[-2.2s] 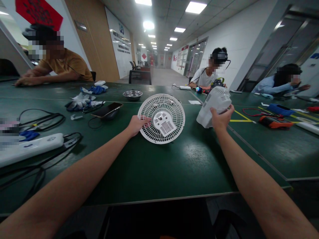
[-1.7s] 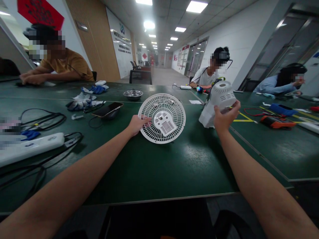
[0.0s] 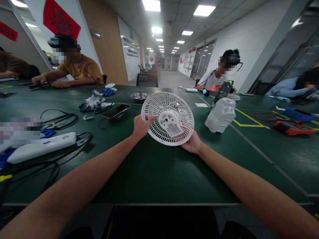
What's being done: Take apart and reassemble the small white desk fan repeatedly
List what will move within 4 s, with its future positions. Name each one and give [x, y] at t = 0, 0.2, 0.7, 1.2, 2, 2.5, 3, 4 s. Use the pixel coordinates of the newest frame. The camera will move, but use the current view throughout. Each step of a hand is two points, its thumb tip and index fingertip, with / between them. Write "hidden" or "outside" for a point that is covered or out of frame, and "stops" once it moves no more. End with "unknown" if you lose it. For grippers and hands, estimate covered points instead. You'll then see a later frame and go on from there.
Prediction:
round white fan grille with motor: [168, 119] [169, 121] [170, 123] [163, 136] [163, 134] [163, 134] [163, 135] [163, 138]
small white vented motor cover: hidden hidden hidden [181, 117] [182, 117] [185, 115] [171, 118] [169, 121]
left hand: [155, 117]/[152, 120] [157, 118]/[154, 119] [142, 107]/[153, 120] [153, 120]/[155, 121] [153, 120]/[155, 120] [153, 120]/[156, 121] [153, 119]/[155, 118] [164, 131]/[165, 121]
right hand: [181, 125]/[174, 127] [181, 123]/[174, 126] [184, 123]/[183, 119] [177, 127]/[181, 119] [181, 125]/[188, 113] [195, 114]/[191, 115] [177, 129]/[180, 111] [172, 132]/[175, 112]

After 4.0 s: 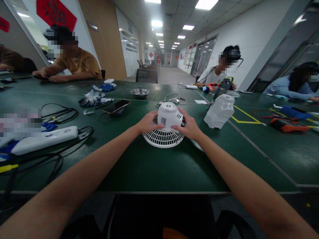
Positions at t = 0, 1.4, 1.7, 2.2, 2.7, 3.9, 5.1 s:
left hand: [164, 126]/[165, 116] [163, 125]/[164, 115] [159, 119]/[160, 116] [153, 116]/[156, 114] [153, 116]/[157, 114] [165, 124]/[164, 114] [168, 125]/[165, 114]

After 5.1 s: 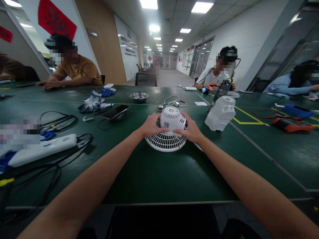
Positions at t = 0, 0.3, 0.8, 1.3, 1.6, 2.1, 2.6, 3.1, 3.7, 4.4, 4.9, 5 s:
round white fan grille with motor: [166, 137] [166, 137] [166, 137] [166, 137] [166, 137] [166, 137] [166, 137] [168, 132] [174, 120] [170, 121] [165, 118] [164, 119]
small white vented motor cover: [172, 120] [172, 120] [172, 120] [173, 122] [172, 122] [173, 121] [172, 123] [177, 118] [189, 115] [201, 112] [199, 119] [199, 119]
left hand: [168, 129]/[165, 118] [167, 129]/[165, 117] [169, 137]/[167, 106] [170, 137]/[170, 110] [169, 138]/[169, 109] [168, 141]/[167, 107] [169, 139]/[169, 110] [154, 113]/[156, 117] [161, 119]/[162, 119] [160, 121]/[158, 120] [156, 120]/[154, 118] [156, 120]/[154, 118]
right hand: [174, 131]/[177, 112] [176, 130]/[177, 112] [178, 134]/[179, 112] [180, 135]/[178, 113] [180, 135]/[179, 113] [180, 135]/[178, 113] [173, 134]/[176, 112] [178, 131]/[185, 109] [187, 119]/[180, 122] [198, 119]/[205, 108] [216, 114]/[229, 103] [217, 116]/[233, 107]

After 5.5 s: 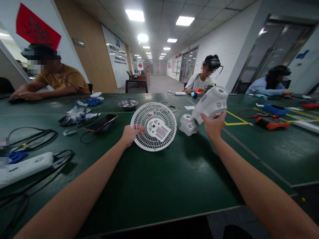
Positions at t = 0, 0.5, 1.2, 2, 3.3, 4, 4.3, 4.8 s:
small white vented motor cover: [188, 124] hidden hidden hidden hidden [181, 120] [179, 122] [172, 121]
large white plastic fan housing: [210, 105] [192, 113] [204, 109] [208, 113] hidden [207, 117] stops
right hand: [201, 115]/[216, 111] [188, 120]/[199, 114] [197, 120]/[208, 116] [206, 115]/[220, 111] unknown

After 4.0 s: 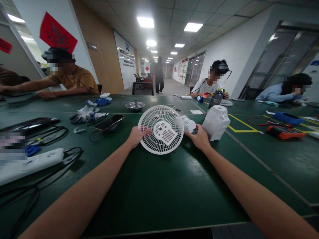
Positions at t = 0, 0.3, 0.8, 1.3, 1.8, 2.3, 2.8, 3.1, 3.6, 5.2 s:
round white fan grille with motor: [161, 129] [160, 130] [162, 130] [168, 129] [159, 141] [160, 146] [161, 146] [161, 146] [162, 146] [163, 154]
small white vented motor cover: [189, 125] [186, 126] [183, 126] [183, 126] [183, 126] [183, 126] [182, 127] [183, 126] [173, 129] [170, 135]
left hand: [151, 130]/[150, 129] [151, 130]/[149, 129] [149, 126]/[149, 129] [142, 122]/[150, 132] [145, 123]/[150, 129] [150, 128]/[150, 132] [150, 128]/[150, 133] [150, 128]/[150, 133] [149, 128]/[149, 132] [164, 145]/[164, 131]
right hand: [186, 131]/[194, 125] [186, 134]/[191, 135] [178, 132]/[170, 136] [183, 129]/[184, 130] [174, 141]/[181, 135] [177, 138]/[179, 131] [183, 135]/[188, 123] [192, 124]/[187, 126] [177, 136]/[181, 119] [172, 143]/[174, 124]

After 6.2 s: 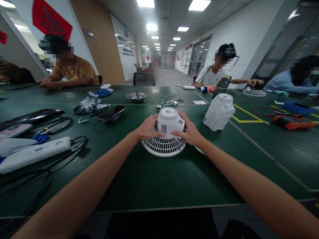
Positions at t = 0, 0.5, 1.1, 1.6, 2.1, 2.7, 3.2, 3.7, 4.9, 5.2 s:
round white fan grille with motor: [164, 140] [164, 140] [164, 140] [164, 140] [164, 140] [164, 140] [164, 140] [170, 132] stops
small white vented motor cover: [170, 122] [174, 124] [173, 123] [173, 124] [174, 124] [174, 124] [176, 121] [177, 118] stops
left hand: [166, 135]/[167, 122] [165, 129]/[166, 110] [170, 138]/[169, 109] [170, 141]/[169, 111] [172, 143]/[169, 109] [173, 143]/[169, 112] [157, 119]/[156, 108] [153, 119]/[154, 120] stops
right hand: [173, 132]/[176, 111] [178, 132]/[182, 109] [179, 135]/[179, 111] [176, 133]/[178, 111] [173, 131]/[179, 109] [174, 128]/[179, 108] [183, 122]/[184, 108] [191, 116]/[185, 116] [212, 122]/[208, 122] [205, 137]/[206, 131]

